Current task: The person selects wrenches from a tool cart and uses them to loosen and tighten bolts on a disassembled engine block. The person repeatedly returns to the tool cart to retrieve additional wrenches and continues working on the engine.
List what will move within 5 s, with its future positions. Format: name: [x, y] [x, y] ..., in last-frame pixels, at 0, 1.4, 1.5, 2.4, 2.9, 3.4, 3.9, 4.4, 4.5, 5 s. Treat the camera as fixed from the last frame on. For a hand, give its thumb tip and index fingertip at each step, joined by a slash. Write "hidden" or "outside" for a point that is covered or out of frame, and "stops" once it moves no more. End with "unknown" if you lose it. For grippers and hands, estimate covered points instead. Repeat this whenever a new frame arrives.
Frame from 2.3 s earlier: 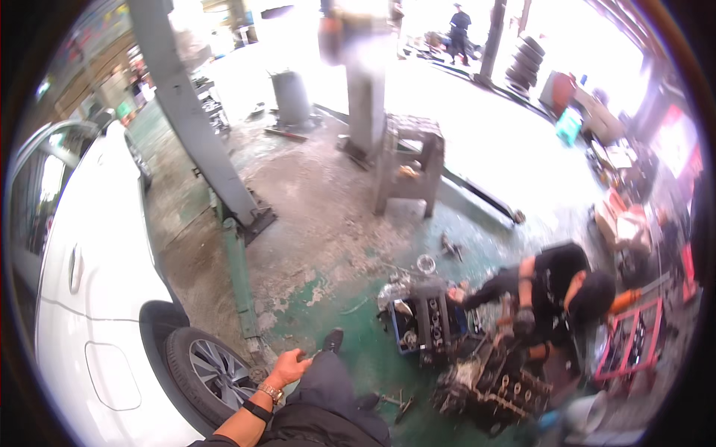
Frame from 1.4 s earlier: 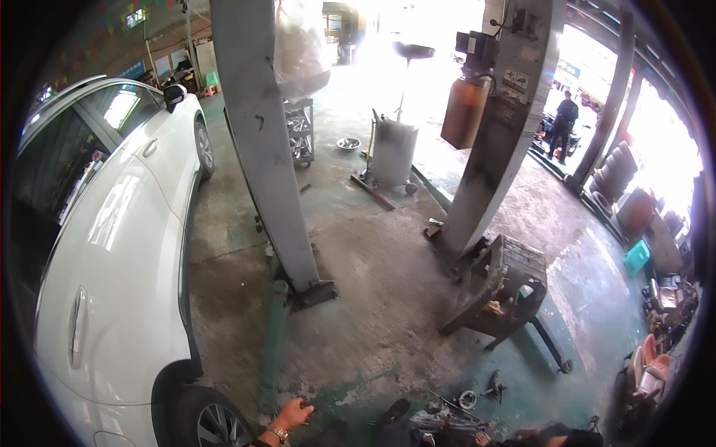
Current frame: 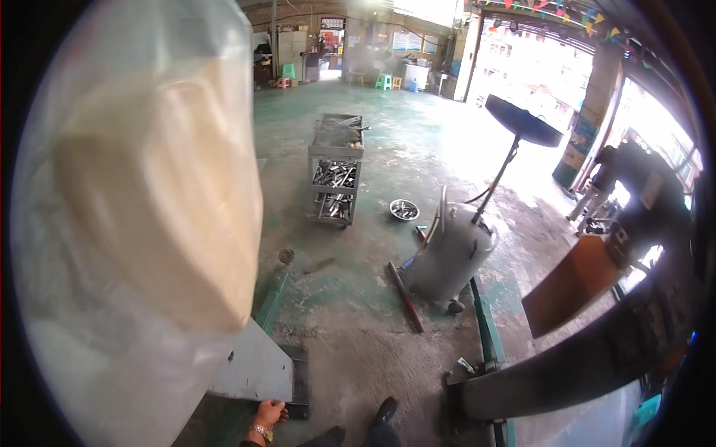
left hand: [282, 403]/[282, 407] [346, 192]/[345, 195] [347, 185]/[346, 188] [332, 158]/[331, 161] [342, 146]/[341, 149] [330, 143]/[324, 148] [340, 157]/[326, 158] [344, 152]/[338, 153] stops
right hand: outside [423, 252]/[426, 255] [421, 241]/[424, 246] [414, 171]/[414, 174] [390, 147]/[390, 150] [355, 133]/[354, 132] [349, 136]/[349, 132] [340, 136]/[341, 133] stops

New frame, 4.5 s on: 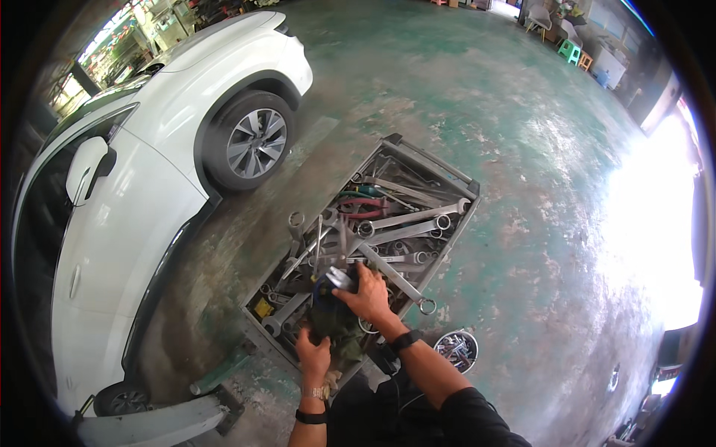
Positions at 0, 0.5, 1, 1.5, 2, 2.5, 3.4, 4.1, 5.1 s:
snips with orange and yellow handles: [343, 282] [328, 306] [344, 307] stops
large blue-handled scissors: [331, 277] [320, 290] [325, 286] stops
left hand: [327, 337]/[318, 328] [324, 350]/[316, 341] [312, 355]/[304, 352] [287, 346]/[279, 358] [292, 345]/[283, 359] [295, 346]/[283, 356] stops
right hand: [336, 293]/[361, 262] [328, 321]/[341, 279] [468, 279]/[469, 271] [450, 278]/[451, 269] [458, 240]/[458, 229] [446, 256]/[447, 247] [433, 268]/[431, 259] [431, 276]/[429, 263] [439, 273]/[441, 256]

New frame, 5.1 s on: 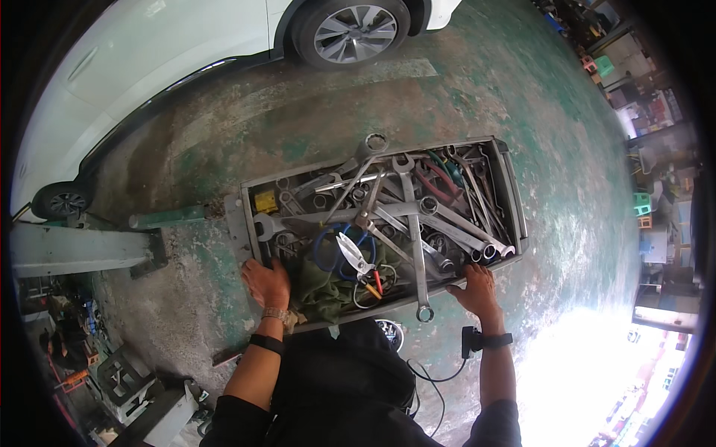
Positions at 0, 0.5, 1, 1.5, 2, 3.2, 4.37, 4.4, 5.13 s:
silver combination wrench: hidden hidden hidden hidden [463, 271] [487, 282] hidden hidden [139, 278]
right hand: [449, 288]/[461, 274] [445, 289]/[460, 266] [449, 276]/[459, 263] [452, 263]/[463, 255] [473, 264]/[478, 258] [517, 299]/[512, 296] [377, 293]/[374, 293] [363, 291]/[360, 291] [155, 302]/[163, 293]

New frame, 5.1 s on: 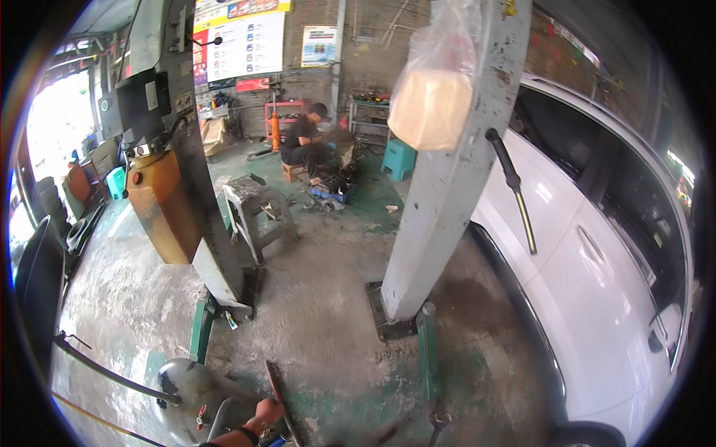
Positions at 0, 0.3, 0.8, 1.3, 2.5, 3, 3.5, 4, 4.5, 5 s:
silver combination wrench: [437, 430] [409, 388] [416, 318] [371, 248] [363, 157] [381, 152] [393, 144] [394, 146] [398, 139] [381, 132]
left hand: [283, 406]/[279, 411] [279, 421]/[279, 428] [287, 385]/[291, 392] [267, 340]/[270, 345] [281, 244]/[282, 246] [294, 186]/[293, 189] [309, 209]/[309, 212] [325, 196]/[325, 200] [343, 169]/[343, 173] [339, 165]/[339, 168]
right hand: outside [425, 404]/[420, 404] [421, 337]/[416, 345] [374, 259]/[372, 266] [363, 162]/[362, 163] [378, 156]/[377, 156] [393, 147]/[392, 148] [396, 148]/[395, 149] [398, 141]/[397, 141] [385, 132]/[384, 134]

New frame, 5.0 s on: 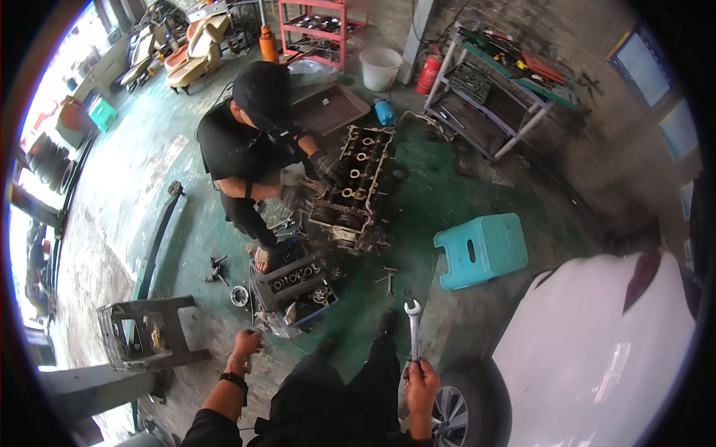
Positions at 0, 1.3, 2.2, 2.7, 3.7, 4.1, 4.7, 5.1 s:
silver combination wrench: [414, 335] [378, 258] [390, 247] [396, 243] [400, 237] [397, 252] [360, 287] [328, 315]
left hand: [260, 332]/[260, 337] [343, 248]/[343, 248] [371, 243]/[371, 240] [376, 244]/[378, 241] [375, 242]/[378, 241] [373, 243]/[373, 243] [321, 277]/[324, 278] [293, 350]/[297, 352]
right hand: [411, 363]/[407, 363] [383, 269]/[385, 270] [390, 261]/[390, 263] [396, 258]/[396, 258] [399, 251]/[398, 251] [396, 258]/[395, 259] [352, 299]/[353, 297] [368, 326]/[368, 323]

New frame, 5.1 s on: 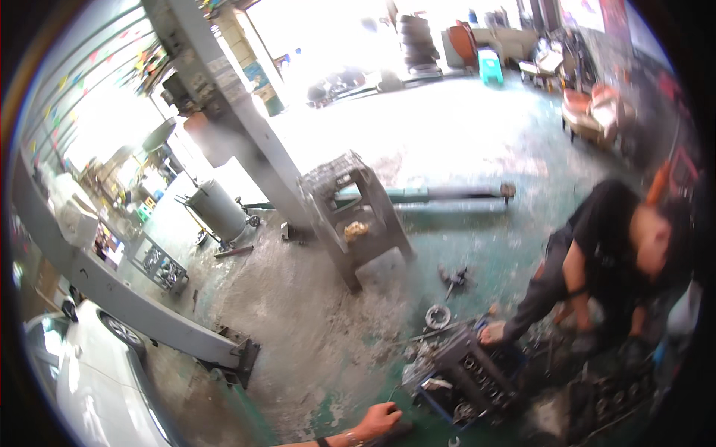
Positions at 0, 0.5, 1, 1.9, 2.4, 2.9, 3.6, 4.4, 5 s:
silver combination wrench: [453, 441] hidden hidden [278, 263] [252, 218] [240, 200] [193, 202] [179, 208] [156, 213]
left hand: [400, 414]/[397, 416] [288, 422]/[291, 426] [240, 411]/[244, 414] [204, 383]/[206, 384] [209, 351]/[212, 351] [192, 284]/[193, 284] [179, 285]/[180, 284] [160, 266]/[161, 265] [147, 263]/[148, 263]
right hand: outside outside [426, 429]/[437, 419] [281, 289]/[287, 289] [256, 227]/[260, 228] [240, 210]/[247, 211] [194, 202]/[197, 204] [180, 209]/[182, 210] [157, 212]/[158, 213]

